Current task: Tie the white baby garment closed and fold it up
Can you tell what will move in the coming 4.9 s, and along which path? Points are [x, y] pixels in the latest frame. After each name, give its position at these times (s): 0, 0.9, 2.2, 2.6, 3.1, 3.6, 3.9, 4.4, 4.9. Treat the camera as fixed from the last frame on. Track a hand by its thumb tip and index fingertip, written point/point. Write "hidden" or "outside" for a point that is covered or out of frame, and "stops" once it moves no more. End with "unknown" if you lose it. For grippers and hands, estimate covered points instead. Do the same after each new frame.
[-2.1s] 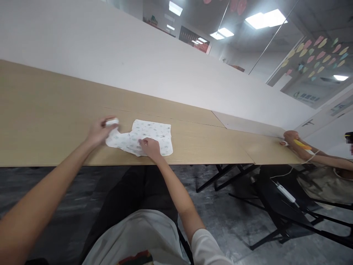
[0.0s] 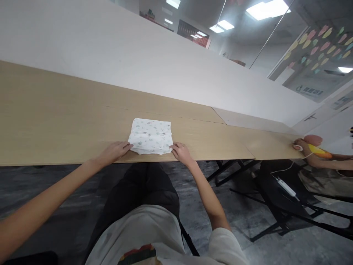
left hand: [125, 150]/[133, 149] [133, 122]/[131, 120] [134, 129]/[128, 117] [134, 129]/[131, 120] [135, 128]/[134, 123] [139, 133]/[140, 129] [138, 133]/[140, 129] [134, 133]/[139, 125] [134, 135]/[137, 128]
right hand: [172, 149]/[169, 148] [168, 128]/[168, 128] [169, 131]/[171, 128] [171, 134]/[171, 130] [171, 132]/[172, 129] [170, 135]/[166, 134] [171, 134]/[167, 133] [171, 136]/[168, 130] [168, 132]/[167, 132]

